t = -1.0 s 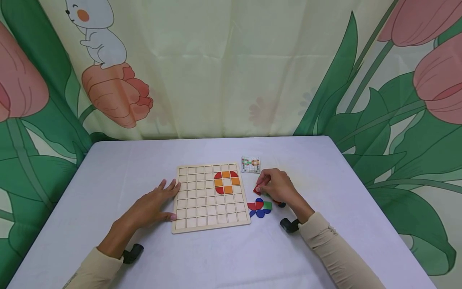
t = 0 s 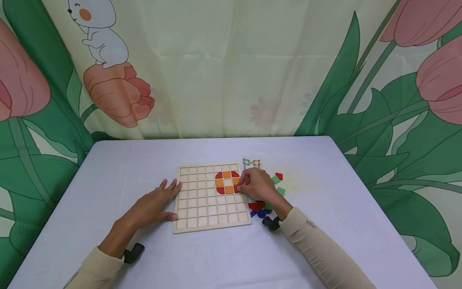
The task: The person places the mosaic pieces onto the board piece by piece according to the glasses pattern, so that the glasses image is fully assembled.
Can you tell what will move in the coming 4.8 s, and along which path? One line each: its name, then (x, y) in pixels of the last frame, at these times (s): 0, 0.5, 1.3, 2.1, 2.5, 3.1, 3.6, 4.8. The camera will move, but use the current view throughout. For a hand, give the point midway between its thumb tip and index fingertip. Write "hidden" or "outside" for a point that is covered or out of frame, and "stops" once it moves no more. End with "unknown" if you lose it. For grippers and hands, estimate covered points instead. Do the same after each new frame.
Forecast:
blue semicircle tile: (260, 200) (260, 200) (260, 200) (259, 199) (259, 201) (251, 194) (242, 194) (237, 194)
right hand: (240, 188) (238, 188) (251, 192) (262, 201) (262, 202) (252, 197) (242, 195) (238, 197)

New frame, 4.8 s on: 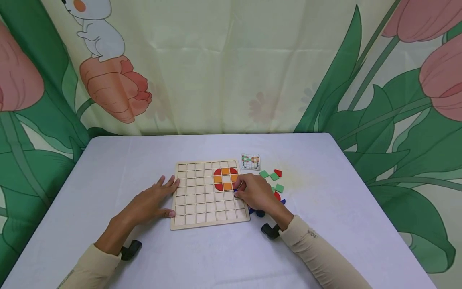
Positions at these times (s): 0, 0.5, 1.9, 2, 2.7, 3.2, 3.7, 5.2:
blue semicircle tile: (251, 210) (251, 210) (251, 210) (252, 211) (251, 209) (248, 204) (241, 203) (237, 203)
right hand: (237, 194) (237, 195) (254, 211) (254, 213) (254, 212) (251, 206) (242, 205) (242, 204)

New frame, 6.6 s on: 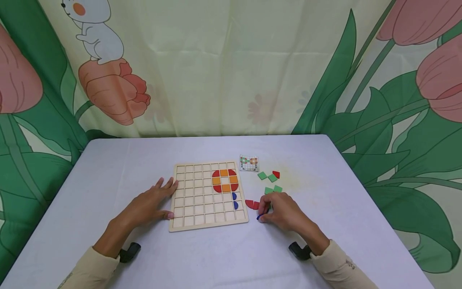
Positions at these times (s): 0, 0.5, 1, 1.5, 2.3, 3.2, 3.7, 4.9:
blue semicircle tile: (259, 217) (254, 211) (245, 212) (233, 215) stops
green square tile: (269, 190) (269, 190) (269, 190) (269, 190) (269, 190) (269, 190) hidden (257, 192)
right hand: (261, 219) (257, 215) (246, 215) (236, 216) (233, 219) (235, 213) (254, 197) (261, 192)

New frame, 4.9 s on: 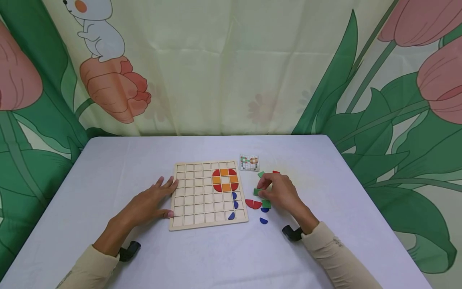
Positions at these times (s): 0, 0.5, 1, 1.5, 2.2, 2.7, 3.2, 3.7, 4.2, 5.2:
green square tile: (257, 192) (239, 190) (226, 185) (213, 182) (207, 181) stops
green square tile: (261, 174) (261, 174) (261, 174) (261, 174) (261, 174) (261, 174) (261, 174) (261, 174) (262, 175) (251, 179)
right hand: (261, 192) (243, 189) (229, 185) (216, 182) (210, 180) (214, 180) (230, 178) (252, 174) (264, 174) (253, 178)

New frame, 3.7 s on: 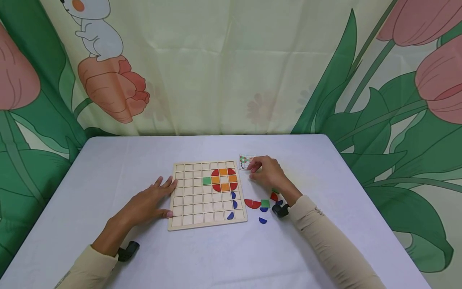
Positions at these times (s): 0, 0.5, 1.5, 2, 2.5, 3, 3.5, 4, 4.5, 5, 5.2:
green square tile: (261, 174) (261, 174) (250, 179) (237, 177) (221, 178) (205, 182) (198, 183) stops
right hand: (251, 174) (263, 174) (252, 178) (241, 175) (223, 176) (208, 181) (202, 181) (200, 180) (201, 180) (206, 182) (210, 183)

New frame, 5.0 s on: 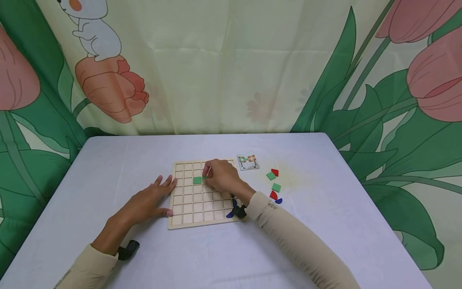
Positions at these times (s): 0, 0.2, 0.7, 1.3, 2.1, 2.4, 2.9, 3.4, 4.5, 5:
red quarter-circle tile: (248, 201) (248, 201) (248, 201) (248, 201) (250, 199) (245, 194) (236, 188) (220, 180) (197, 172) (196, 173)
right hand: (206, 181) (211, 181) (229, 185) (247, 199) (249, 202) (247, 195) (234, 190) (222, 182) (198, 171) (197, 173)

